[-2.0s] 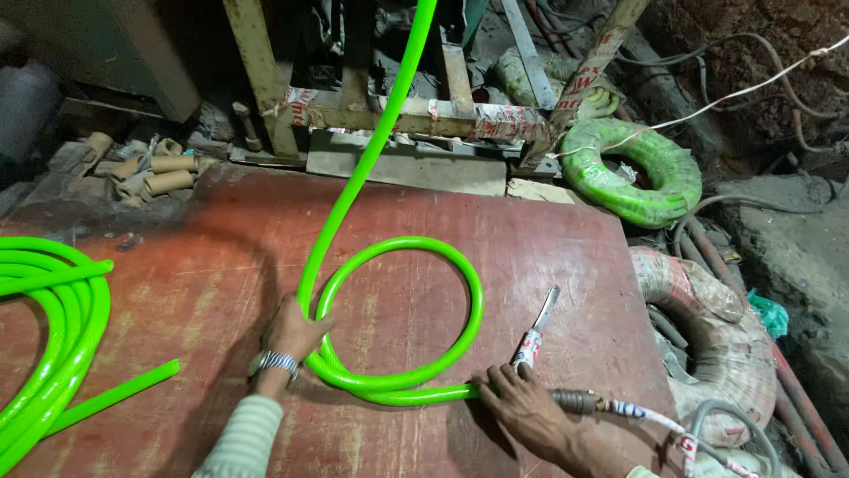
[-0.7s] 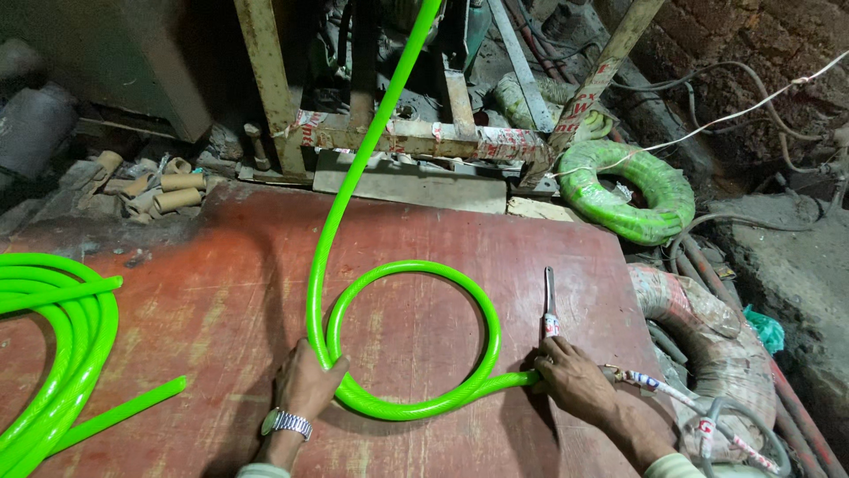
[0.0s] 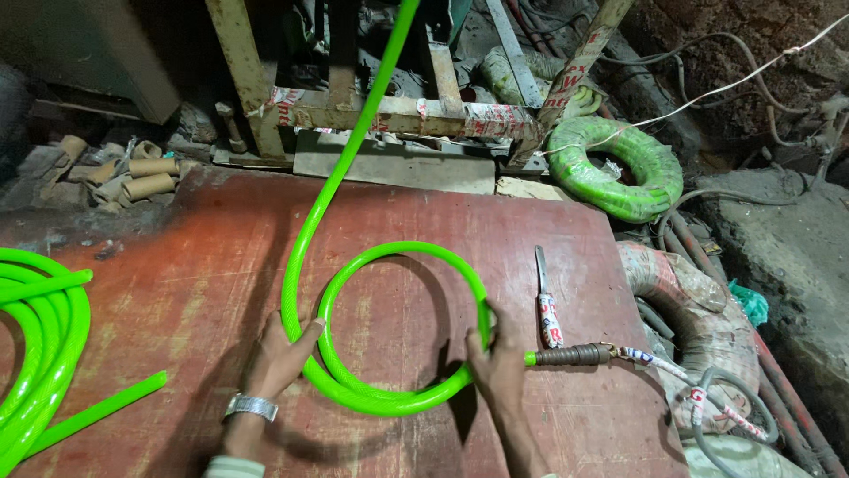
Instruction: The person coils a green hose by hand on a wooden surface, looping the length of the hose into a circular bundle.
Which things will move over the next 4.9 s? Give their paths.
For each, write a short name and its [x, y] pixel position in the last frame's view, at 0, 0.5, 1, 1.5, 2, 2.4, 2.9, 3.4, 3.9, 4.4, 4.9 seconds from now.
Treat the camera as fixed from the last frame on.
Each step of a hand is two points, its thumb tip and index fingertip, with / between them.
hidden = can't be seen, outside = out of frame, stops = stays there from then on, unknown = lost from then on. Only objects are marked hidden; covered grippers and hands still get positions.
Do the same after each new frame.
green hose: [401, 247] [388, 253] [386, 253] [377, 279] [372, 251] [374, 249] [382, 248] stops
left hand: [320, 323]/[299, 331] [323, 346]/[294, 341] [301, 323]/[292, 292] [307, 340]/[322, 298] [297, 323]/[288, 287] [307, 317]/[299, 294] [305, 319]/[300, 294] [324, 325]/[302, 294] [324, 328]/[295, 293] [326, 332]/[297, 292] [324, 333]/[302, 291]
right hand: [474, 331]/[486, 302] [454, 333]/[470, 313] [448, 336]/[468, 315] [587, 205]/[565, 202] [577, 185]/[583, 169] [502, 217]/[515, 198] [534, 242]/[542, 227] [507, 274]/[519, 259] [494, 298]/[506, 283] [472, 320]/[484, 315] [470, 336]/[478, 333]

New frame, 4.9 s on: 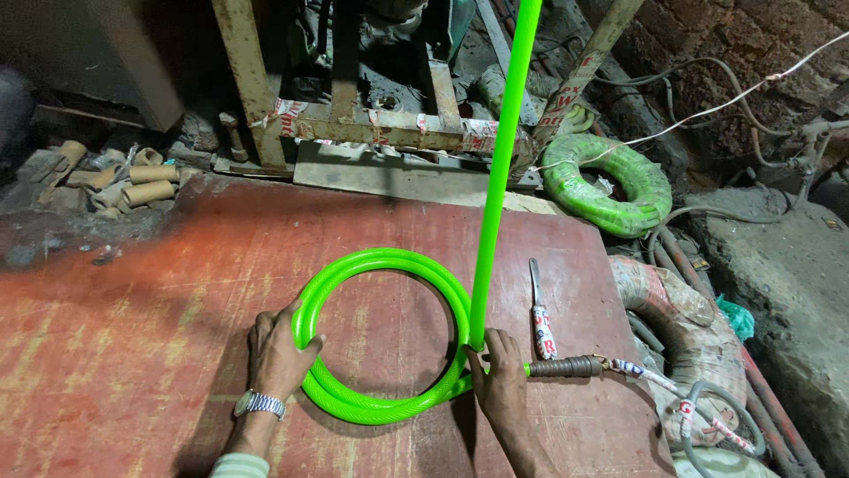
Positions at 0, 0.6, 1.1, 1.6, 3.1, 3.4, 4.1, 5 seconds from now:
left hand: [322, 342]/[301, 301] [320, 340]/[302, 295] [321, 338]/[303, 299] [381, 325]/[384, 294] [367, 375]/[377, 370] [369, 367]/[384, 337] [322, 308]/[326, 295] [282, 348]/[292, 342]
right hand: [468, 347]/[476, 344] [469, 373]/[473, 353] [468, 387]/[471, 361] [459, 393]/[454, 356] [456, 377]/[477, 360] [452, 385]/[476, 362] [456, 386]/[475, 367] [459, 386]/[481, 368]

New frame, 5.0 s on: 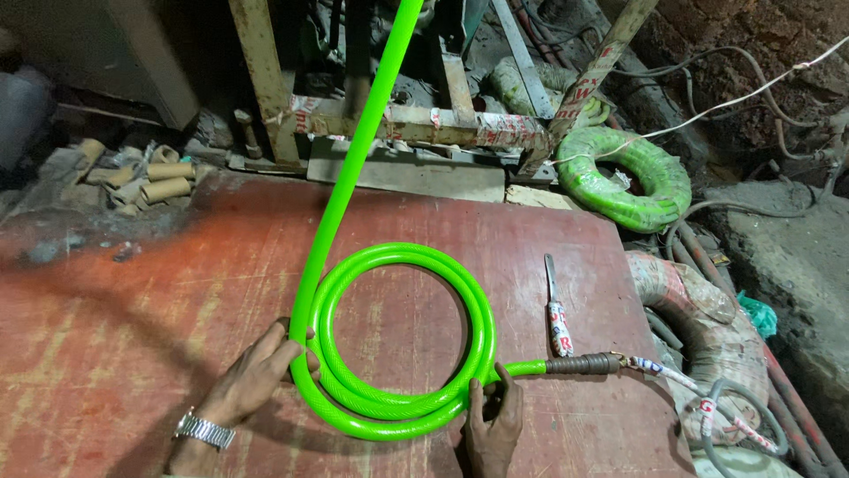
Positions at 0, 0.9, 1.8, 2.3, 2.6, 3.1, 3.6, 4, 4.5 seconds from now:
green hose: [401, 254] [397, 255] [393, 255] [390, 254] [393, 253] [389, 255] [381, 251] [381, 251] [389, 249]
left hand: [301, 346]/[311, 340] [295, 340]/[284, 345] [306, 335]/[292, 309] [306, 334]/[299, 305] [310, 333]/[302, 308] [306, 328]/[302, 294] [305, 328]/[302, 283] [306, 326]/[312, 294] [309, 324]/[315, 295]
right hand: [476, 385]/[498, 366] [475, 385]/[494, 371] [472, 385]/[495, 369] [488, 379]/[493, 367] [479, 251]/[487, 238] [448, 12]/outside [466, 39]/[477, 33] [566, 99]/[583, 88] [547, 134]/[562, 124]

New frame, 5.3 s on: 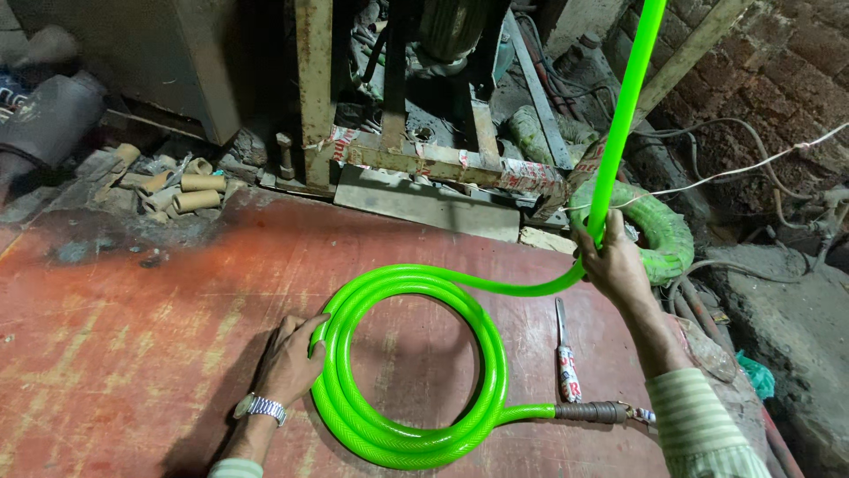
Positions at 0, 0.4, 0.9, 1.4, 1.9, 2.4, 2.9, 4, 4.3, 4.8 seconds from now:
left hand: [318, 346]/[326, 317] [316, 346]/[325, 316] [316, 345]/[324, 316] [315, 344]/[323, 316] [342, 345]/[316, 307] [348, 357]/[317, 312] [350, 358]/[320, 311] [346, 356]/[324, 307] [346, 356]/[325, 306] [364, 339]/[351, 307]
right hand: [576, 230]/[595, 229] [556, 254]/[575, 249] [544, 283]/[559, 269] [531, 306]/[544, 298] [524, 337]/[550, 300] [517, 357]/[535, 353] [509, 379]/[521, 365] [495, 412]/[501, 384] [495, 419]/[499, 390] [490, 420]/[494, 402]

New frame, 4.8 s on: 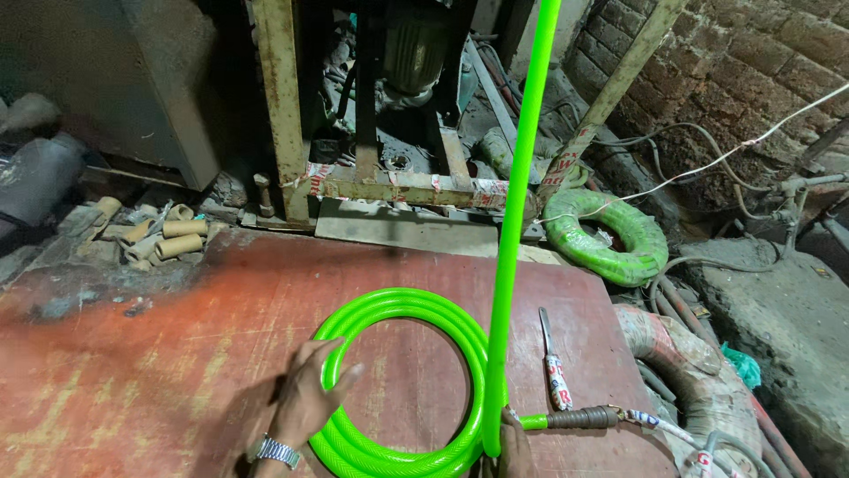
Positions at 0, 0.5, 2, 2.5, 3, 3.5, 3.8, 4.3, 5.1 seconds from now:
left hand: [357, 371]/[341, 340] [395, 394]/[418, 341] [394, 410]/[391, 383] [372, 388]/[369, 366] [333, 375]/[341, 363] [327, 370]/[326, 408] [314, 377]/[306, 350] [304, 370]/[300, 382] [293, 380]/[281, 390]
right hand: [489, 441]/[491, 422] [486, 458]/[479, 420] [516, 395]/[539, 374] [504, 424]/[524, 404] [494, 432]/[514, 410] [487, 441]/[513, 414] [488, 443]/[514, 418] [489, 444]/[509, 419] [482, 449]/[511, 419]

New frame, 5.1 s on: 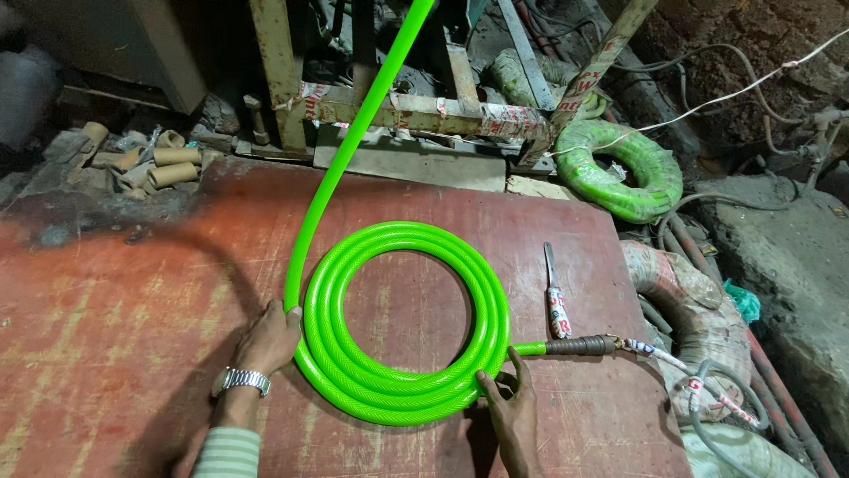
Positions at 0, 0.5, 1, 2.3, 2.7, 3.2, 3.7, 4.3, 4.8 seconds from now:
green hose: [403, 238] [400, 236] [397, 236] [386, 231] stops
left hand: [297, 308]/[285, 318] [298, 310]/[288, 301] [303, 306]/[291, 273] [299, 305]/[306, 268] stops
right hand: [481, 372]/[510, 346] [485, 369]/[507, 344] [449, 260]/[460, 242] [532, 81]/[550, 71] [507, 108]/[523, 92] [525, 143]/[543, 123] [542, 173]/[558, 153] [528, 203]/[541, 195] [524, 230]/[539, 224]

